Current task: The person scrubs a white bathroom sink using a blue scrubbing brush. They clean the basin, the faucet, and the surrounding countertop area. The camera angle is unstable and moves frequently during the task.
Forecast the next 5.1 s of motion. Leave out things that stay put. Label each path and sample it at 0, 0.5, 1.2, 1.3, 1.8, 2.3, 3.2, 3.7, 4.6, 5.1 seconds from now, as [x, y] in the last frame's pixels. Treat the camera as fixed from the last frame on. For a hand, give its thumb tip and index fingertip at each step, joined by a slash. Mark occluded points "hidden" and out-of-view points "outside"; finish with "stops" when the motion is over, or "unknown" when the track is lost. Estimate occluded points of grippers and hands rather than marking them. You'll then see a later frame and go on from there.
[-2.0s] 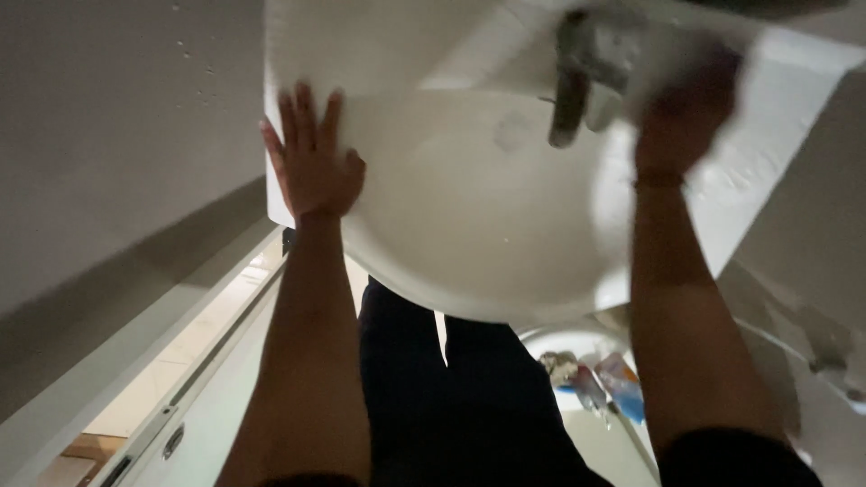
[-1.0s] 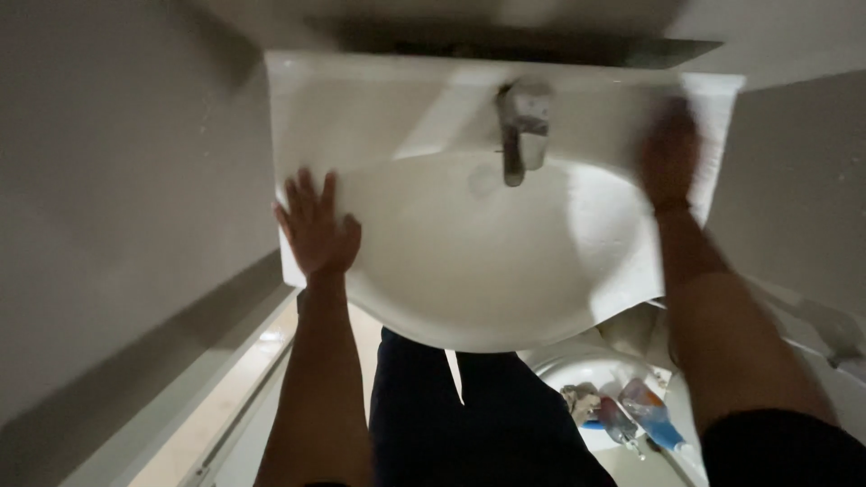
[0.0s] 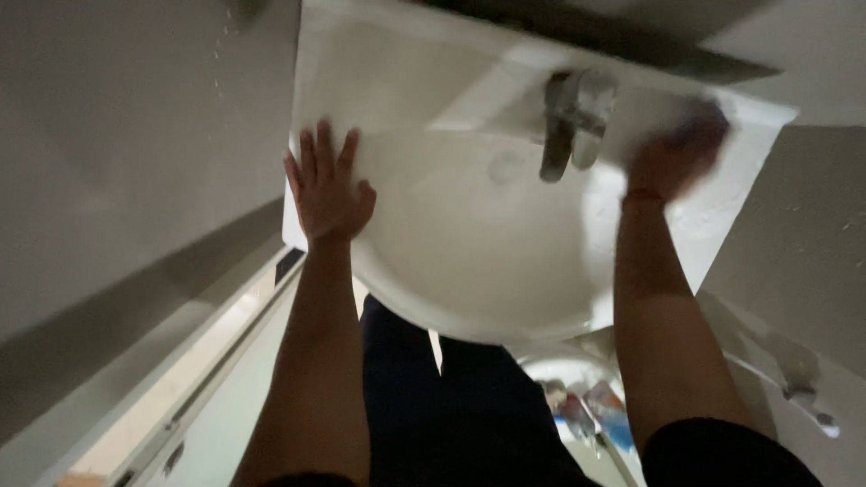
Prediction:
blue scrubbing brush: [701, 127] [738, 212] [702, 136] [622, 141] [554, 144] [558, 133] [577, 51] [542, 145] [590, 75] [546, 185]
left hand: [356, 182]/[347, 131] [353, 183]/[344, 132] [347, 180]/[338, 129] [345, 180]/[338, 131] stops
right hand: [673, 136]/[711, 116] [728, 204]/[766, 183] [679, 149]/[712, 103] [618, 145]/[623, 103] [538, 148]/[532, 122] [544, 151]/[533, 119] [563, 68]/[556, 45] [527, 152]/[520, 124] [577, 78]/[582, 46] [557, 167]/[590, 140]

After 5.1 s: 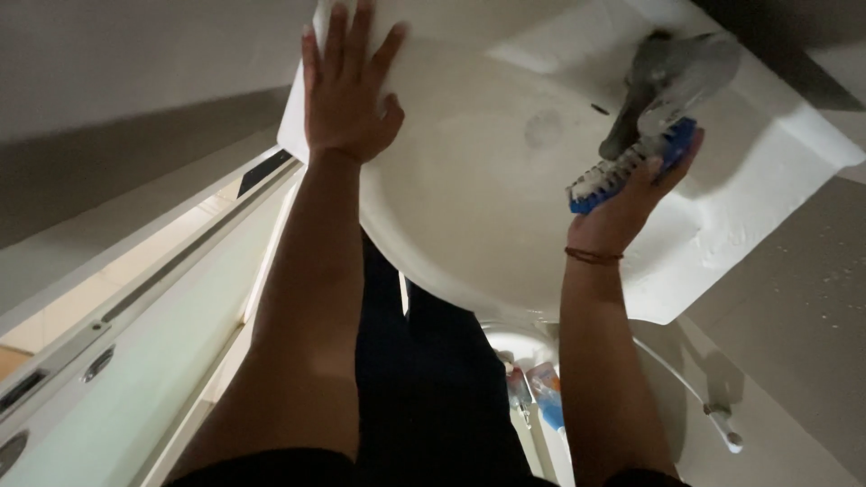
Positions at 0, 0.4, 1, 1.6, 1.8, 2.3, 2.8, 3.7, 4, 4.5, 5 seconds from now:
blue scrubbing brush: [632, 166] [701, 107] [710, 103] [663, 141] [700, 106] [664, 136] [624, 130] [627, 150] [632, 153] [624, 138] [622, 111]
right hand: [662, 150]/[704, 129] [754, 89]/[761, 47] [748, 69]/[777, 48] [720, 85]/[748, 61] [737, 74]/[766, 52] [703, 104]/[731, 77] [606, 138]/[620, 104] [601, 157]/[618, 125] [606, 153]/[630, 121] [600, 139]/[613, 103] [604, 124]/[611, 75]

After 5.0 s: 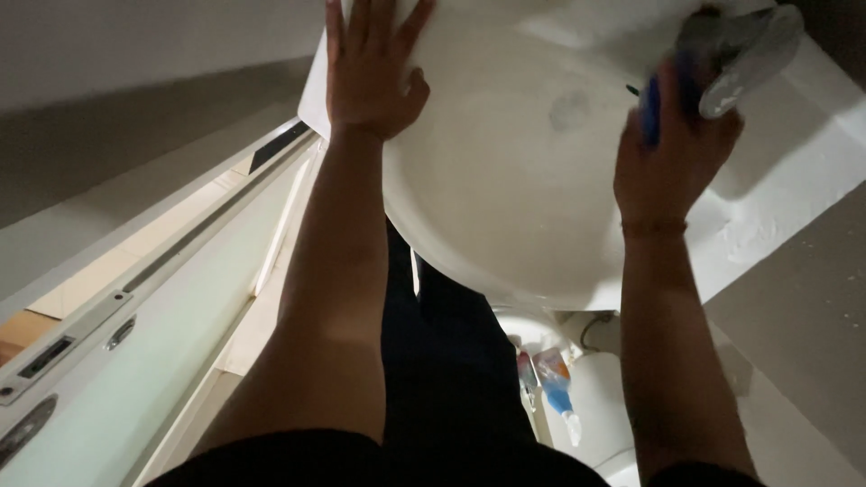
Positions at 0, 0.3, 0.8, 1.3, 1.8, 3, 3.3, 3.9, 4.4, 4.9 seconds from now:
blue scrubbing brush: [666, 100] [658, 140] [638, 153] [661, 138] [657, 136] [646, 155] [669, 101] [666, 97] [662, 113] [648, 141]
right hand: [644, 114]/[659, 61] [632, 140]/[653, 105] [611, 153]/[621, 120] [633, 138]/[660, 106] [626, 133]/[653, 102] [620, 144]/[645, 115] [642, 112]/[665, 63] [641, 101]/[663, 58] [637, 119]/[659, 75] [618, 137]/[649, 107]

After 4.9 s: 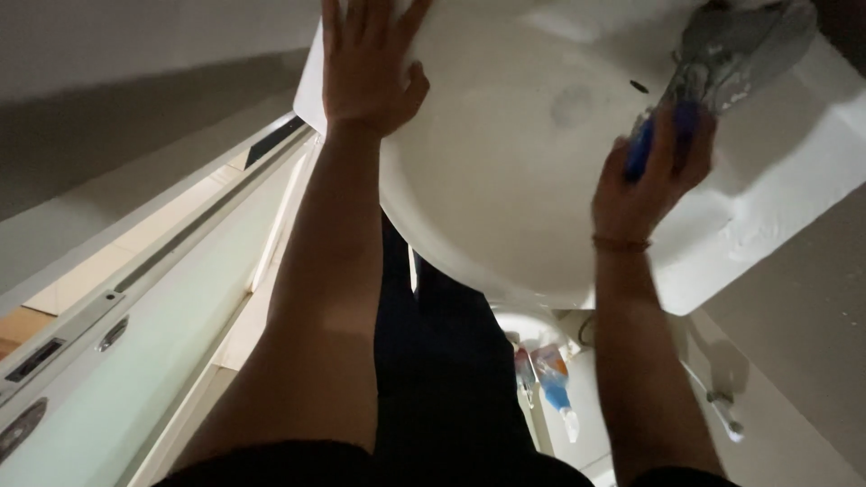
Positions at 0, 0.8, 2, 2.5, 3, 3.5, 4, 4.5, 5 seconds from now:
blue scrubbing brush: [659, 138] [661, 152] [644, 184] [706, 18] [622, 120] [696, 114] [613, 153] [625, 174] [612, 171]
left hand: [406, 59]/outside [407, 63]/outside [405, 66]/outside [401, 68]/outside [397, 62]/outside [395, 63]/outside [401, 62]/outside [411, 73]/outside [412, 76]/outside
right hand: [627, 133]/[662, 102] [637, 136]/[693, 107] [615, 192]/[661, 135] [681, 76]/[681, 52] [637, 139]/[658, 92] [645, 92]/[683, 97] [579, 180]/[596, 138] [660, 168]/[652, 128] [637, 166]/[642, 126]

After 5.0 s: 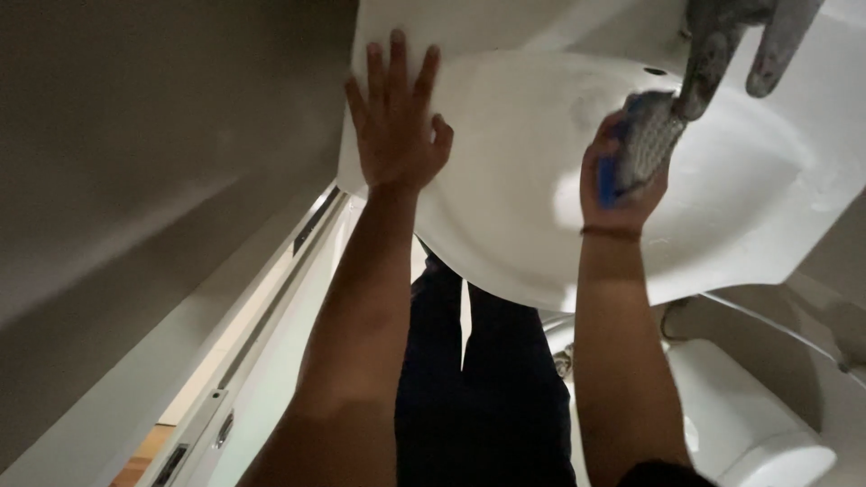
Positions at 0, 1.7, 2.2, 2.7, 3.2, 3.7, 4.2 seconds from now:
blue scrubbing brush: [639, 149] hidden hidden outside outside outside outside
left hand: [428, 118]/[431, 48] [421, 108]/[428, 39] [426, 106]/[438, 36] [443, 101]/[451, 23] [442, 107]/[448, 32] stops

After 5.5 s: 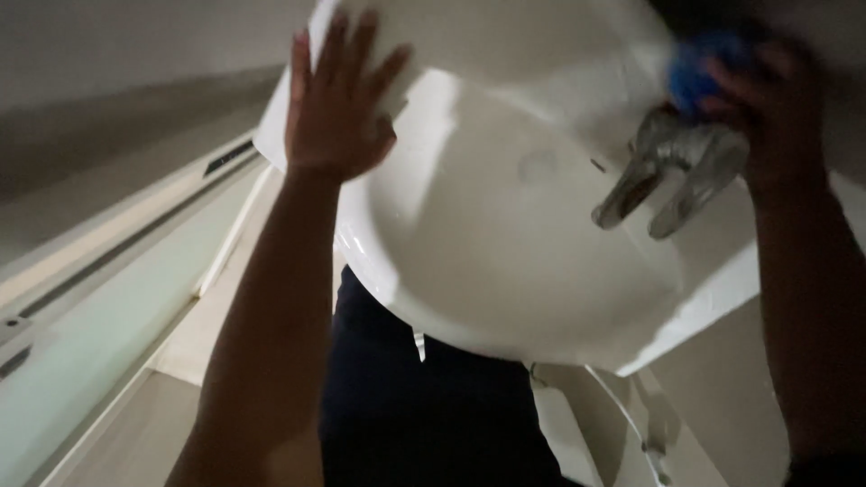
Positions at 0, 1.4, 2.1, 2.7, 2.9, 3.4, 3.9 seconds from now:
blue scrubbing brush: [712, 74] [770, 172] [752, 172] [819, 188] [821, 221] [786, 148] [734, 65]
left hand: [377, 107]/[402, 38] [394, 100]/[420, 34] [390, 87]/[419, 38] [383, 70]/[435, 18] [384, 82]/[418, 23] [385, 83]/[425, 21] [408, 86]/[420, 26]
right hand: [688, 107]/[703, 93] [775, 170]/[794, 152] [731, 183]/[775, 147] [816, 197]/[840, 145] [819, 222]/[851, 203] [822, 137]/[818, 164] [764, 34]/[743, 61]

